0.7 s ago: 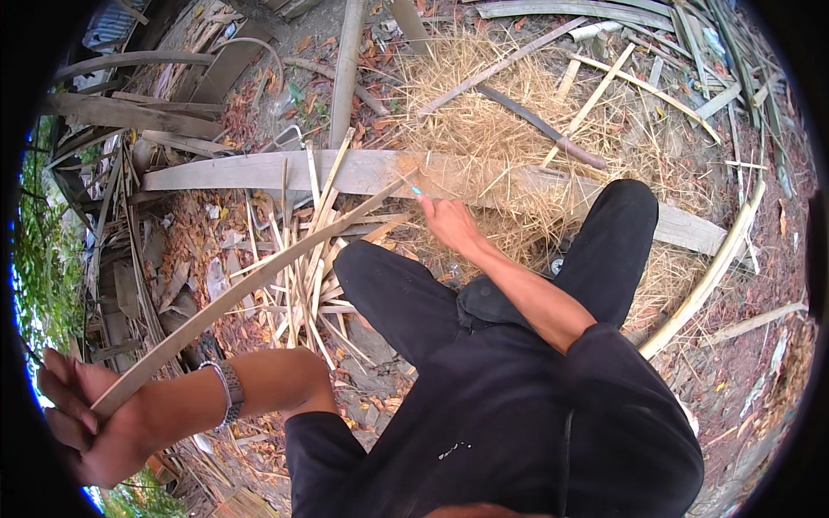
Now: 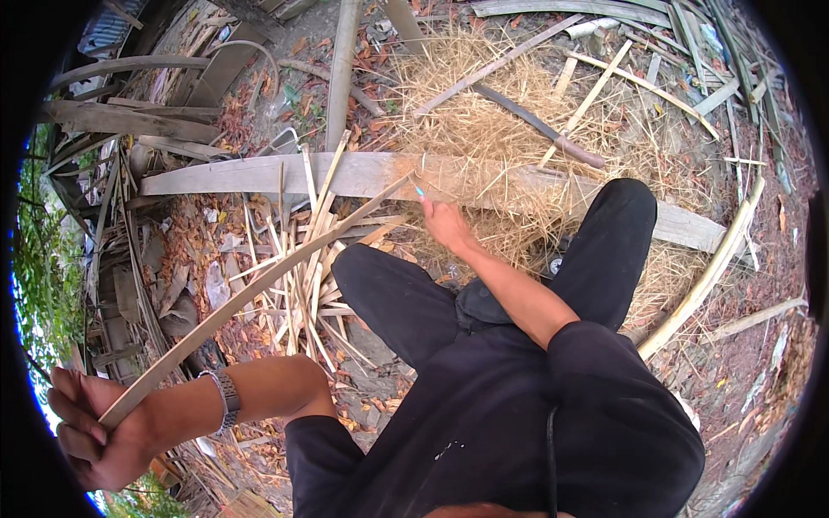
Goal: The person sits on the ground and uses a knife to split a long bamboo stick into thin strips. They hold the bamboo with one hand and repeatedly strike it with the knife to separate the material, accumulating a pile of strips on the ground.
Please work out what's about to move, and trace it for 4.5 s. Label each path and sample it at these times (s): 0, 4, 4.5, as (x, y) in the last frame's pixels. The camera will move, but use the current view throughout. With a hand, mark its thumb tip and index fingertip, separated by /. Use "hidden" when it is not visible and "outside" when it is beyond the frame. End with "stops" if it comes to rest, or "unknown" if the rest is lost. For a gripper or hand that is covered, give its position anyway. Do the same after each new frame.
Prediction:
long bamboo strip: (253, 289) hidden (236, 263)

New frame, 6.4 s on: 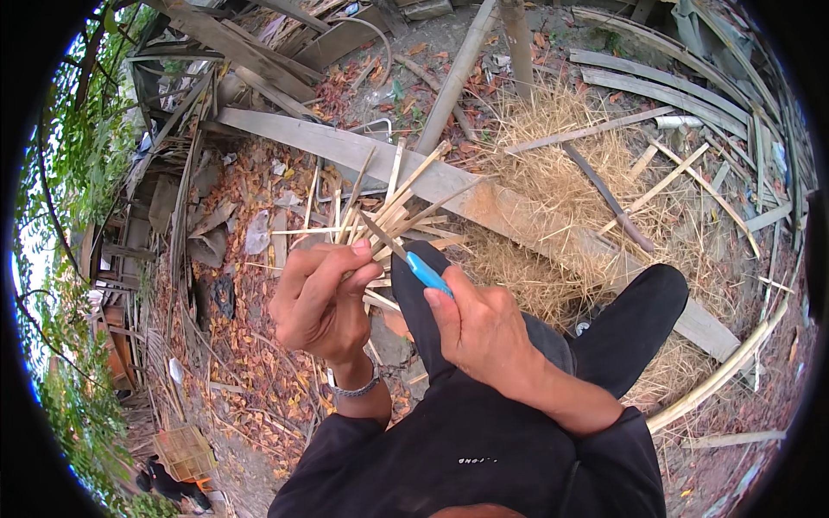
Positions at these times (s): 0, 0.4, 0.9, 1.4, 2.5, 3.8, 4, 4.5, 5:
long bamboo strip: (399, 231) (425, 233) (422, 242) (437, 230) (448, 235) (415, 212) (433, 205) (444, 197) (389, 179)
blue utility knife: (426, 273) (551, 248) (430, 303) (469, 253) (504, 228) (449, 225) (458, 208) (493, 194) (514, 203)
left hand: (364, 257)/(347, 248) (372, 265)/(366, 249) (387, 279)/(362, 279) (406, 260)/(385, 257) (383, 289)/(373, 277) (340, 239)/(345, 225) (351, 241)/(358, 228) (352, 246)/(357, 227) (245, 230)/(259, 201)
right hand: (425, 296)/(452, 298) (548, 247)/(552, 266) (442, 324)/(467, 333) (483, 270)/(491, 290) (505, 231)/(510, 260) (466, 238)/(470, 258) (468, 220)/(478, 245) (493, 193)/(508, 215) (522, 195)/(517, 230)

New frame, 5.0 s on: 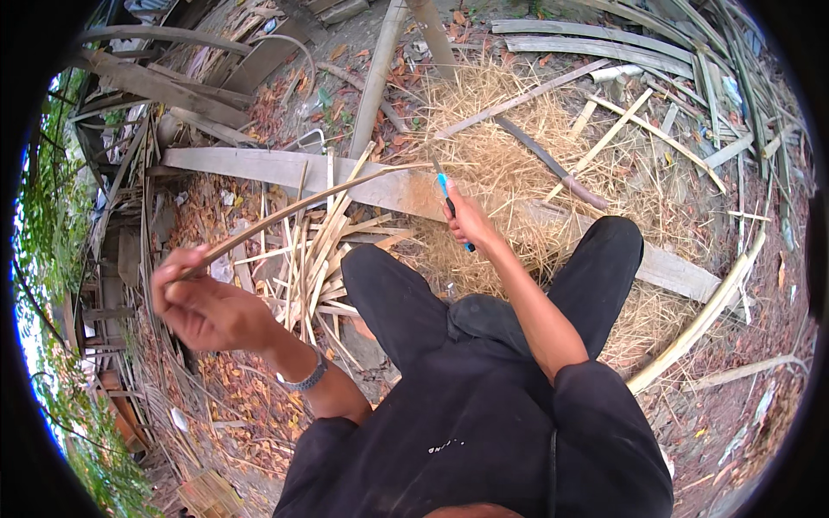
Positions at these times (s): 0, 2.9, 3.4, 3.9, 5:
long bamboo strip: (285, 212) hidden hidden (219, 248) (197, 276)
blue utility knife: (446, 192) (376, 200) (372, 202) (400, 179) (323, 209)
right hand: (453, 182)/(455, 218) (386, 205)/(393, 230) (383, 208)/(390, 230) (405, 191)/(409, 212) (333, 229)/(363, 266)

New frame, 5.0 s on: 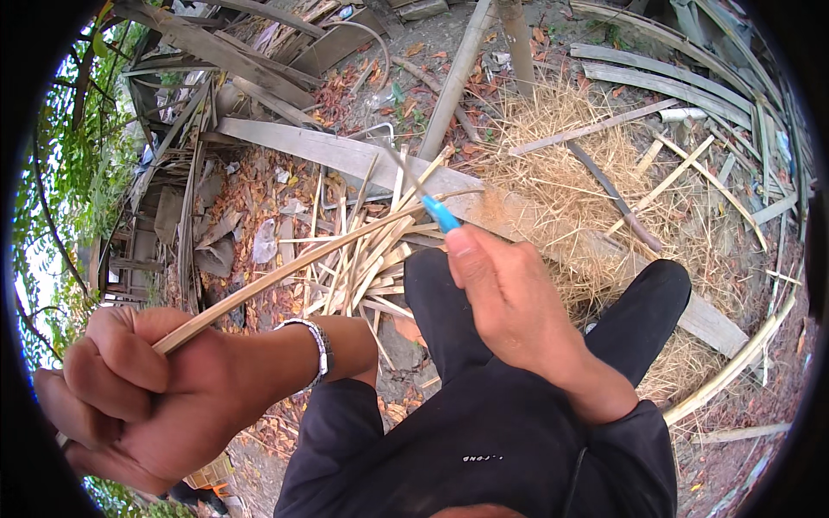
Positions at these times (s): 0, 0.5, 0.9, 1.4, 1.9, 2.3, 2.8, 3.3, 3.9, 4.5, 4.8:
long bamboo strip: (298, 264) (325, 263) (318, 266) (316, 281) (310, 296) (325, 325) (356, 338) (351, 326) (334, 367) (354, 333) (357, 335)
blue utility knife: (442, 215) (445, 242) (390, 291) (457, 229) (445, 263) (420, 256) (476, 262) (442, 279) (484, 348) (480, 291) (499, 261)
right hand: (457, 239)/(469, 279) (453, 263)/(471, 280) (409, 303)/(437, 303) (467, 246)/(471, 298) (477, 265)/(473, 323) (444, 284)/(459, 315) (484, 281)/(502, 308) (456, 296)/(479, 326) (490, 384)/(514, 382) (483, 309)/(486, 325) (490, 267)/(463, 301)

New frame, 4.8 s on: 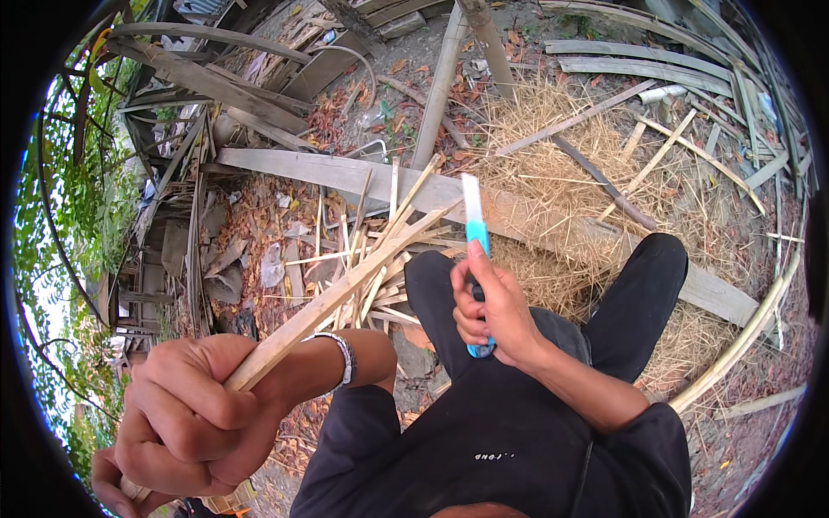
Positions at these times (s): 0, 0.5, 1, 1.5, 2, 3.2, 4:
long bamboo strip: (337, 294) (338, 299) (240, 357) (259, 328) (295, 316) (261, 301) (315, 281)
blue utility knife: (477, 243) (482, 198) (723, 159) (423, 284) (467, 236) (457, 218) (482, 218)
right hand: (468, 249)/(449, 285) (440, 219)/(436, 251) (706, 147)/(726, 152) (438, 303)/(455, 303) (471, 253)/(485, 260) (462, 223)/(474, 234) (485, 228)/(495, 237)

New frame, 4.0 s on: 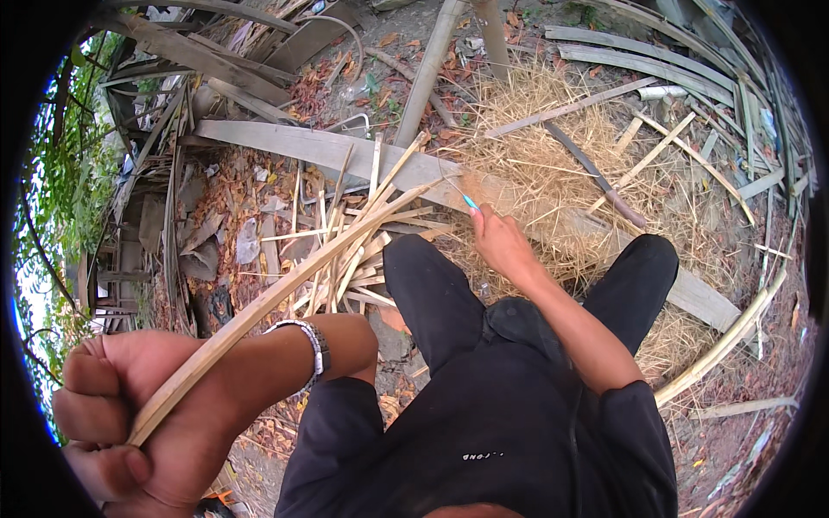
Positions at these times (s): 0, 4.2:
right hand: (472, 215)/(483, 224) (461, 202)/(461, 218)

